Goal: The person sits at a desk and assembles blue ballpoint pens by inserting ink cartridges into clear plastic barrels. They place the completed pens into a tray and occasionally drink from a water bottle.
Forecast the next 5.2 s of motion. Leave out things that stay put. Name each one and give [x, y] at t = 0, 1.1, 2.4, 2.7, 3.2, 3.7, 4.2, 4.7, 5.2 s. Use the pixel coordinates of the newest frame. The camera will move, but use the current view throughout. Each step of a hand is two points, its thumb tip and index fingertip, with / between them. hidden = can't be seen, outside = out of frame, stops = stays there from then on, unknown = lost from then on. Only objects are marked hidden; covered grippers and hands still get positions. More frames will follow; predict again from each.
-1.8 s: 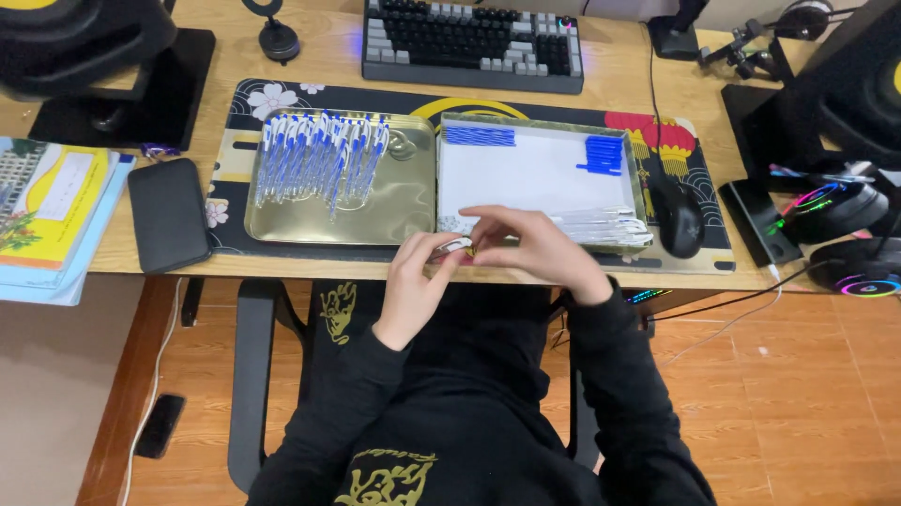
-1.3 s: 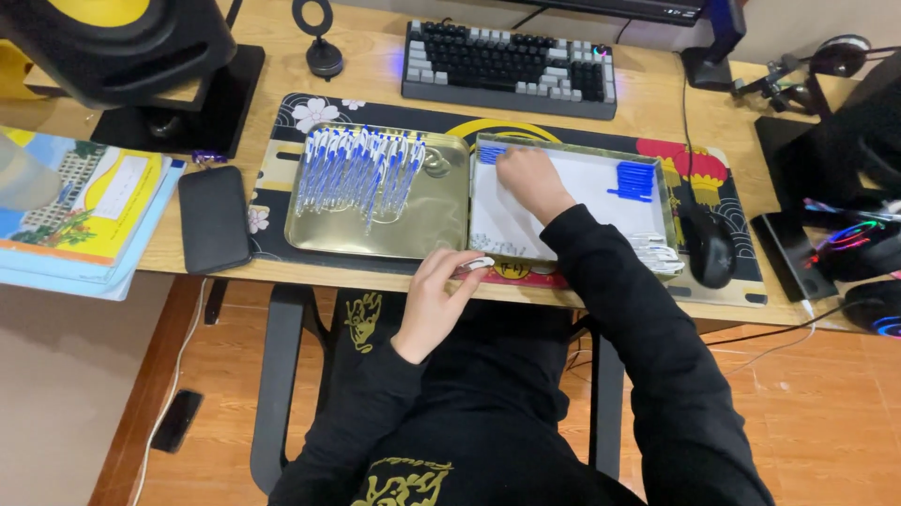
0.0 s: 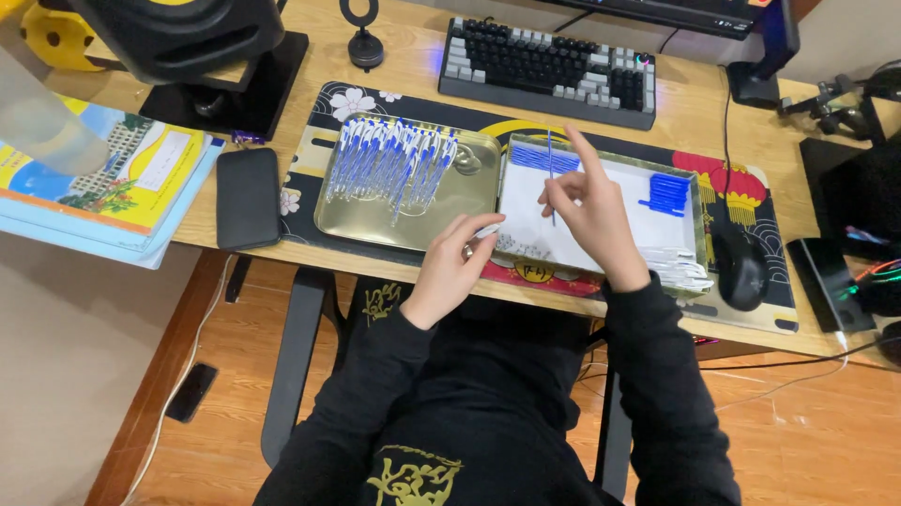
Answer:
clear pen barrel with white clip: [481, 233] [518, 262] [487, 249] [495, 190] [476, 185] [465, 202] [495, 187] [477, 263] [526, 285]
thin blue ink cartridge: [550, 179] [572, 245] hidden hidden hidden hidden hidden hidden hidden
left hand: [495, 241]/[504, 221] [540, 262]/[546, 251] [501, 246]/[510, 233] [473, 157]/[469, 145] [483, 182]/[487, 174] [472, 202]/[474, 195] [462, 164]/[455, 158] [490, 223]/[490, 215] [554, 279]/[560, 272]
right hand: [553, 185]/[556, 139] [561, 254]/[559, 240] [742, 230]/[747, 234] [745, 234]/[750, 239] [741, 236]/[748, 231] [740, 237]/[756, 225] [667, 210]/[666, 201] [662, 213]/[665, 202] [577, 273]/[590, 260]

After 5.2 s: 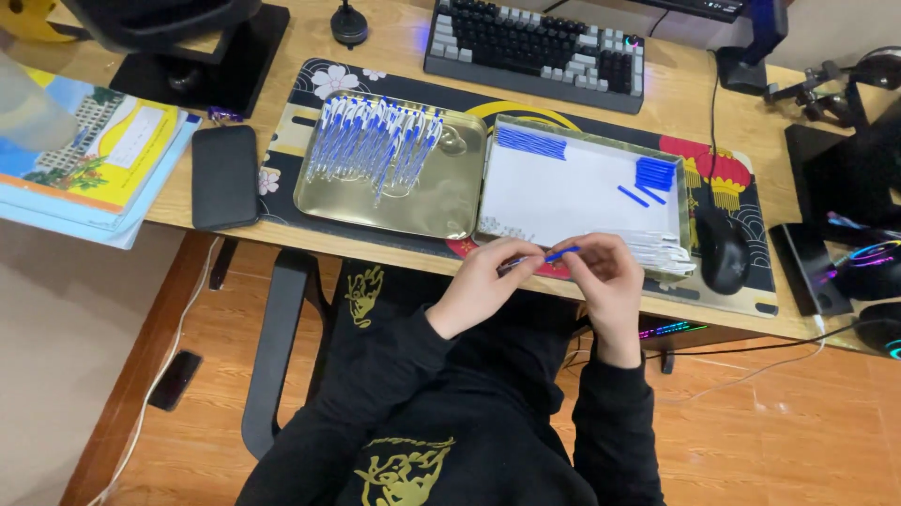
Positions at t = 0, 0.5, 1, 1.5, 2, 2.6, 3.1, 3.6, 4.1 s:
clear pen barrel with white clip: [512, 266] [512, 267] [493, 264] [511, 242] [502, 224] [505, 209] [504, 219] [473, 219] [470, 211]
black computer mouse: [722, 253] [722, 253] [722, 253] [722, 253] [722, 253] [722, 253] [722, 253] [718, 217] [711, 212]
left hand: [541, 260]/[546, 253] [542, 267]/[543, 255] [535, 264]/[542, 250] [526, 247]/[535, 228] [527, 233]/[528, 213] [514, 216]/[513, 206] [512, 226]/[520, 205] [479, 220]/[496, 188] [473, 215]/[458, 167]
right hand: [564, 253]/[577, 240] [557, 259]/[569, 250] [554, 256]/[558, 244] [559, 241]/[564, 227] [546, 242]/[549, 219] [566, 249]/[575, 209] [629, 244]/[627, 218] [712, 213]/[743, 196] [699, 216]/[712, 196]

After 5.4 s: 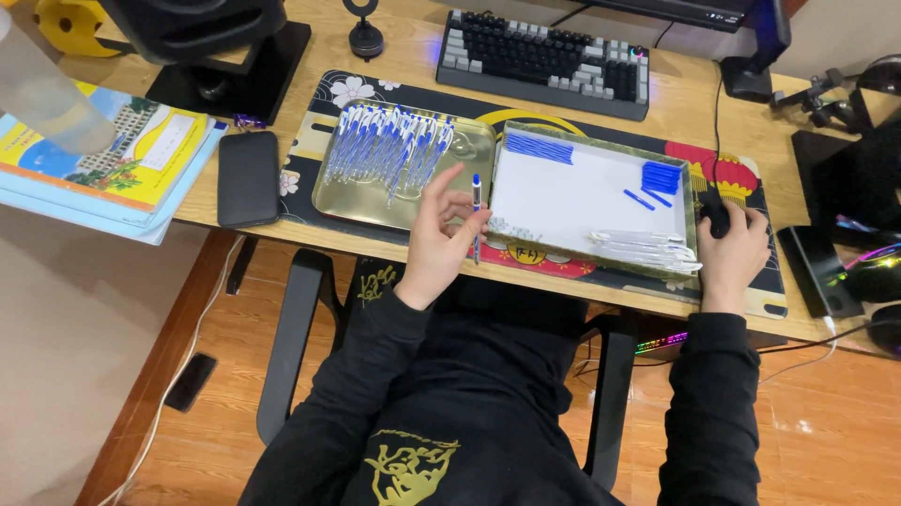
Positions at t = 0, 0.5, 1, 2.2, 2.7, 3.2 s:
clear pen barrel with white clip: [476, 219] [280, 144] [199, 120] hidden hidden hidden
black computer mouse: [717, 218] [712, 217] [707, 222] [730, 229] stops
clear pen barrel with white clip: hidden hidden hidden hidden [609, 208] [497, 233]
left hand: [488, 216]/[460, 166] [288, 155]/[275, 133] [204, 121]/[198, 112] [476, 216]/[482, 214] [529, 239]/[537, 226] [484, 245]/[493, 227]
right hand: [708, 221]/[725, 204] [704, 221]/[727, 202] [703, 224]/[706, 248] [650, 237]/[646, 232] [622, 224]/[618, 213] [535, 216]/[530, 207]

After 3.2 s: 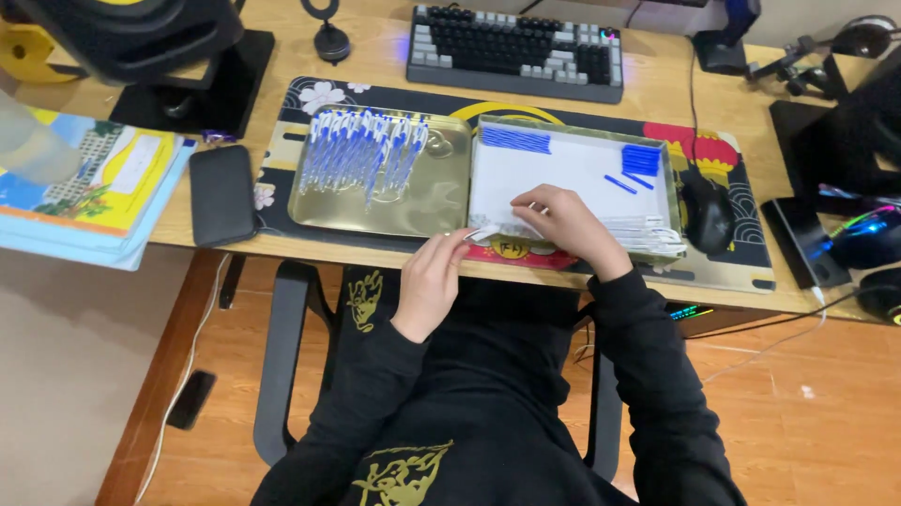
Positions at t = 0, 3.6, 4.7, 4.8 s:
clear pen barrel with white clip: [479, 233] [314, 481] [493, 268] [491, 269]
left hand: [465, 248]/[473, 228] [467, 436]/[421, 414] [491, 267]/[501, 271] [492, 267]/[501, 271]
right hand: [516, 212]/[512, 203] [670, 328]/[655, 314] [505, 229]/[500, 223] [505, 227]/[499, 220]

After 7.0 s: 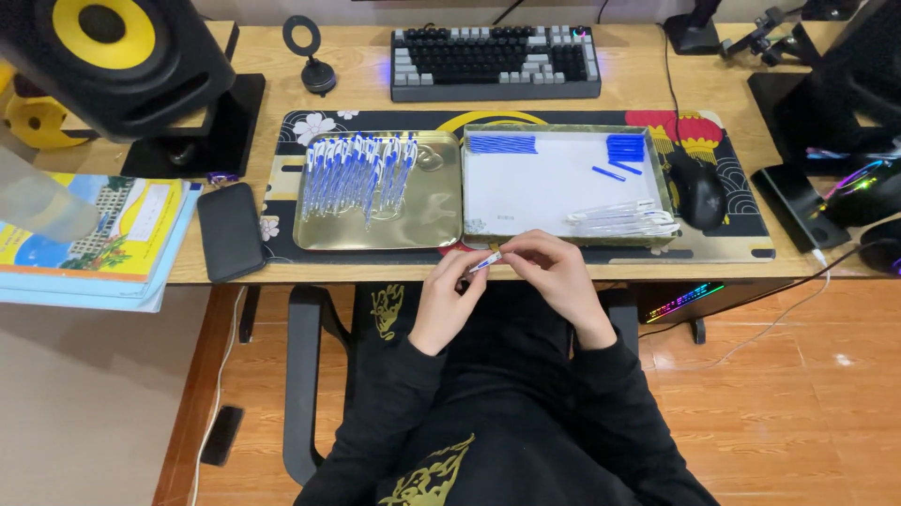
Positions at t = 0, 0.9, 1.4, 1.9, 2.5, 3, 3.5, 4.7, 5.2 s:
thin blue ink cartridge: hidden hidden hidden hidden hidden hidden [548, 125] [537, 249] hidden
left hand: [487, 269]/[492, 253] [486, 267]/[493, 250] [482, 263]/[487, 247] [477, 260]/[483, 244] [482, 263]/[488, 248] [480, 263]/[486, 248] [481, 264]/[484, 251] [498, 277]/[510, 259] [490, 267]/[499, 248]
right hand: [504, 258]/[500, 250] [497, 260]/[491, 245] [483, 174]/[470, 158] [484, 196]/[483, 197] [503, 149]/[502, 153] [501, 148]/[500, 151] [548, 144]/[540, 119] [543, 244]/[548, 231] [594, 208]/[589, 199]

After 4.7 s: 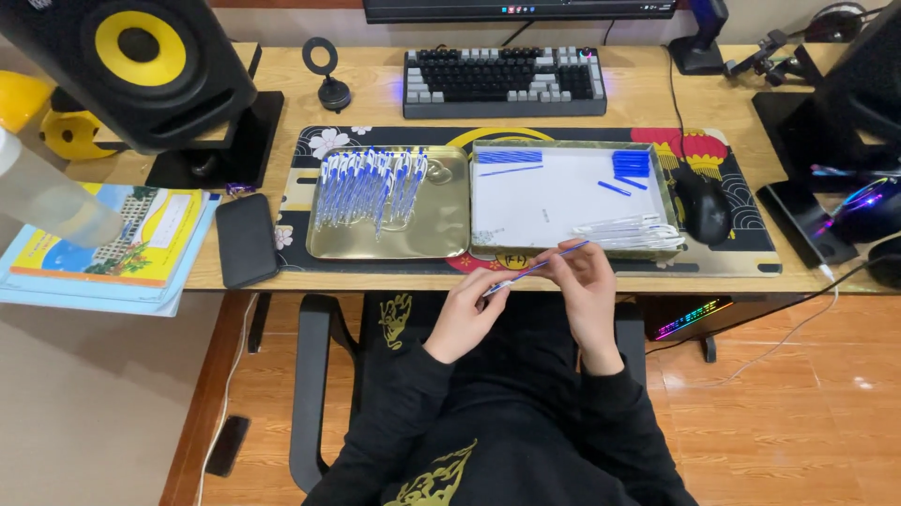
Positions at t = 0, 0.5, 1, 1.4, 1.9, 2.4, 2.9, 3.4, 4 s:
clear pen barrel with white clip: [490, 292] [488, 279] [488, 280] [481, 278] [482, 250] [478, 227] [491, 227] [493, 228] [493, 216]
short blue pen plunger: [614, 188] [614, 188] [606, 185] [558, 177] [532, 233] [516, 221] [525, 222] stops
left hand: [508, 289]/[519, 272] [500, 279]/[509, 260] [501, 278]/[510, 262] [506, 271]/[511, 259] [502, 247]/[507, 237] [499, 225]/[502, 214] [509, 226]/[512, 217] [509, 227]/[512, 223] [506, 220]/[507, 206]
right hand: [552, 257]/[558, 245] [603, 223]/[598, 214] [608, 190]/[606, 188] [563, 195]/[553, 175] [529, 235]/[533, 225] [519, 217]/[520, 210] [528, 220]/[526, 213] [525, 220]/[520, 220] [533, 218]/[527, 208]

